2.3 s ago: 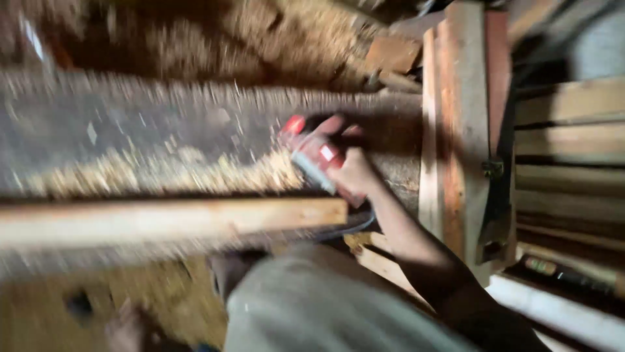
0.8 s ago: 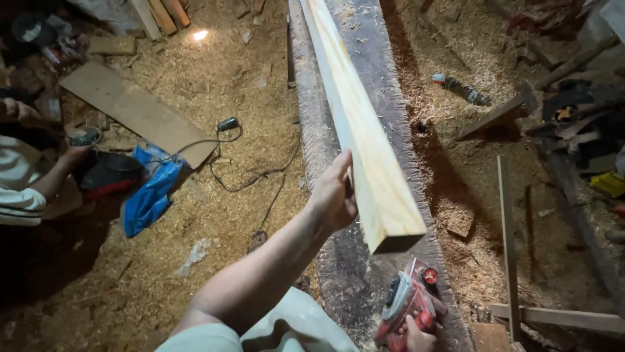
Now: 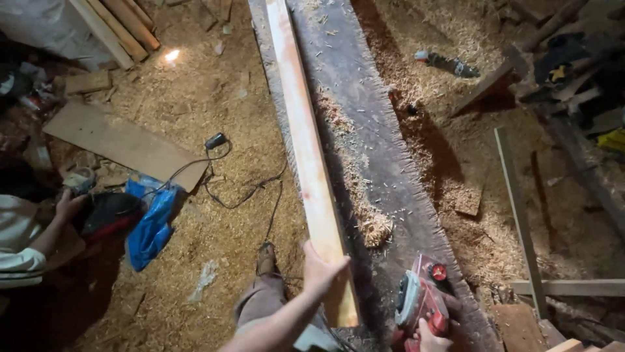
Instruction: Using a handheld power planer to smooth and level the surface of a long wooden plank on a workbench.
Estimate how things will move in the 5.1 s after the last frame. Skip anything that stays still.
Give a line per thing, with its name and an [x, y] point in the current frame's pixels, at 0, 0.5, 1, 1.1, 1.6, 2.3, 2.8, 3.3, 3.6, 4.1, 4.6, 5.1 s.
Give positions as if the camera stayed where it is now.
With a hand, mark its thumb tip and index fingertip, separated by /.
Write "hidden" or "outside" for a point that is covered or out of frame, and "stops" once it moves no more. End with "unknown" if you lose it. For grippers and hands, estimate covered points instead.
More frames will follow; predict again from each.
red electric hand planer: [426, 303] [428, 307] [376, 299] [371, 307] [364, 291] [350, 265] [351, 297] [324, 175] [347, 255] [351, 292] [318, 161] [358, 263]
long pale wooden plank: [307, 156] [320, 175] [324, 197] stops
left hand: [348, 257]/[317, 241] [337, 245]/[324, 230] [259, 270]/[252, 266] [259, 276]/[252, 272] [248, 283]/[241, 281] [249, 286]/[243, 284] [247, 278]/[241, 277] [237, 286]/[232, 286] [244, 286]/[237, 285] [254, 274]/[249, 273] [237, 279]/[233, 280] [245, 287]/[239, 287]
right hand: [421, 319]/[423, 323] [420, 320]/[433, 330] [370, 336]/[385, 334] [365, 349]/[377, 345] [360, 331]/[369, 322] [348, 299]/[357, 288] [345, 335]/[358, 328] [324, 198]/[326, 197] [347, 285]/[353, 276] [349, 330]/[360, 320] [319, 177]/[323, 177] [360, 295]/[366, 286]

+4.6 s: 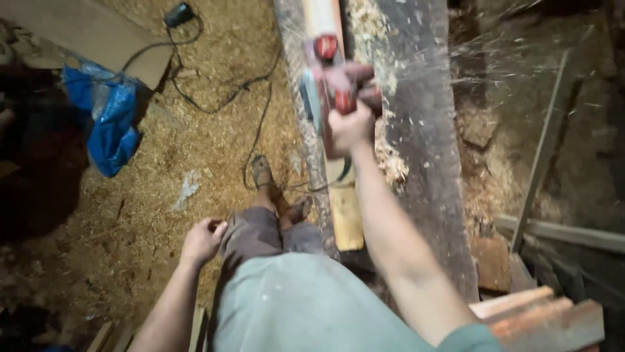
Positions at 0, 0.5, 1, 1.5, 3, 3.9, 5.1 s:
red electric hand planer: [337, 88] [367, 218] [366, 248] [352, 115] [352, 152] outside outside
left hand: [225, 225]/[220, 223] [234, 232]/[228, 228] [249, 224]/[243, 221] [241, 222]/[236, 220] [240, 218]/[234, 216] outside outside
right hand: [335, 113]/[340, 111] [365, 252]/[373, 245] [362, 287]/[372, 278] [353, 141]/[357, 140] [350, 180]/[354, 178] outside outside

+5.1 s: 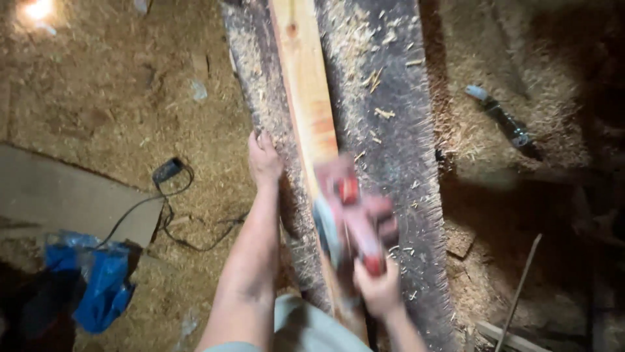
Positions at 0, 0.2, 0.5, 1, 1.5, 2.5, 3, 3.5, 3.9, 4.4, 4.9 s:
red electric hand planer: [355, 221] [356, 232] [338, 104] outside [357, 267] outside [354, 242] [343, 156] outside [333, 37] [353, 233]
right hand: [355, 256]/[362, 264] [357, 269]/[364, 281] [336, 141]/[342, 150] outside [358, 302]/[367, 309] outside [355, 277]/[361, 274] [345, 195]/[351, 198] [316, 18]/[325, 21] [329, 72]/[334, 70] [353, 271]/[362, 275]

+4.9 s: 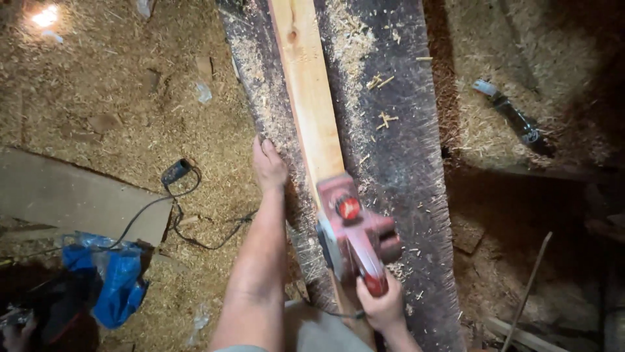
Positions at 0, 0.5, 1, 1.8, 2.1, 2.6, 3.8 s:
red electric hand planer: [358, 241] [311, 62] outside [354, 169] [328, 35] [369, 4] [338, 157]
right hand: [359, 279]/[367, 283] [315, 92]/[321, 95] [299, 7]/[306, 10] [354, 207]/[361, 214] [329, 64]/[336, 74] [357, 38]/[362, 48] [340, 196]/[347, 189]

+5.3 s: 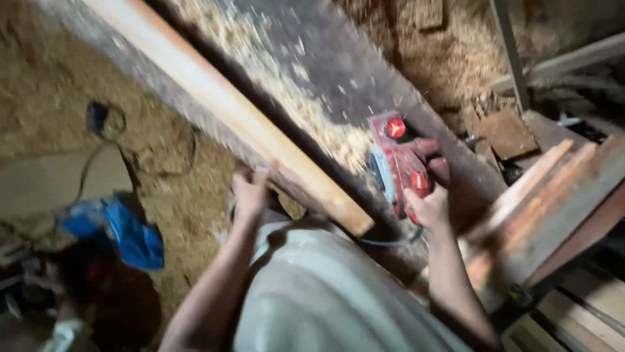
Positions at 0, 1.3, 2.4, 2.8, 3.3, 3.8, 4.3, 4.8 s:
red electric hand planer: [406, 168] [419, 204] [418, 193] [417, 188] [422, 194] [395, 246] [383, 242] [289, 177]
long pale wooden plank: [220, 103] outside [274, 325] [228, 141] [302, 173] stops
left hand: [262, 168]/[251, 171] outside/[352, 320] outside/[313, 291] [349, 210]/[307, 213] [302, 242]/[290, 238] [303, 307]/[293, 302] [303, 318]/[294, 314] [307, 325]/[299, 320]
right hand: [407, 189]/[415, 186] [420, 213]/[423, 208] [419, 208]/[420, 205] [419, 209]/[426, 211] [420, 217]/[426, 225] [410, 277]/[412, 266] [394, 268]/[396, 261] [301, 192]/[300, 187]

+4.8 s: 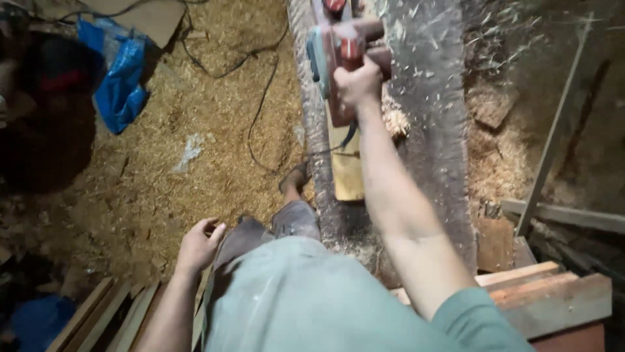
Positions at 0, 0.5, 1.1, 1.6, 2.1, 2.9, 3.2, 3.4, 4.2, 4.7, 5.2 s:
red electric hand planer: [345, 51] [371, 223] [360, 95] [361, 116] [358, 208] [361, 98] [370, 229] [371, 218] [351, 28] [363, 230] [346, 88]
left hand: [225, 228]/[219, 223] [232, 212]/[225, 207] [227, 226]/[221, 222] [219, 229]/[215, 225] [226, 226]/[222, 221] [213, 234]/[208, 231] [227, 225]/[222, 220] [234, 226]/[230, 220] [219, 233]/[214, 230] [230, 223]/[225, 218] [225, 228]/[221, 226]
right hand: [341, 76]/[342, 74] [364, 255]/[374, 249] [357, 121]/[360, 120] [354, 143]/[360, 135] [350, 240]/[356, 237] [357, 122]/[360, 119] [366, 260]/[369, 263] [360, 253]/[365, 253] [350, 48]/[355, 49] [357, 265]/[366, 260] [346, 113]/[350, 112]

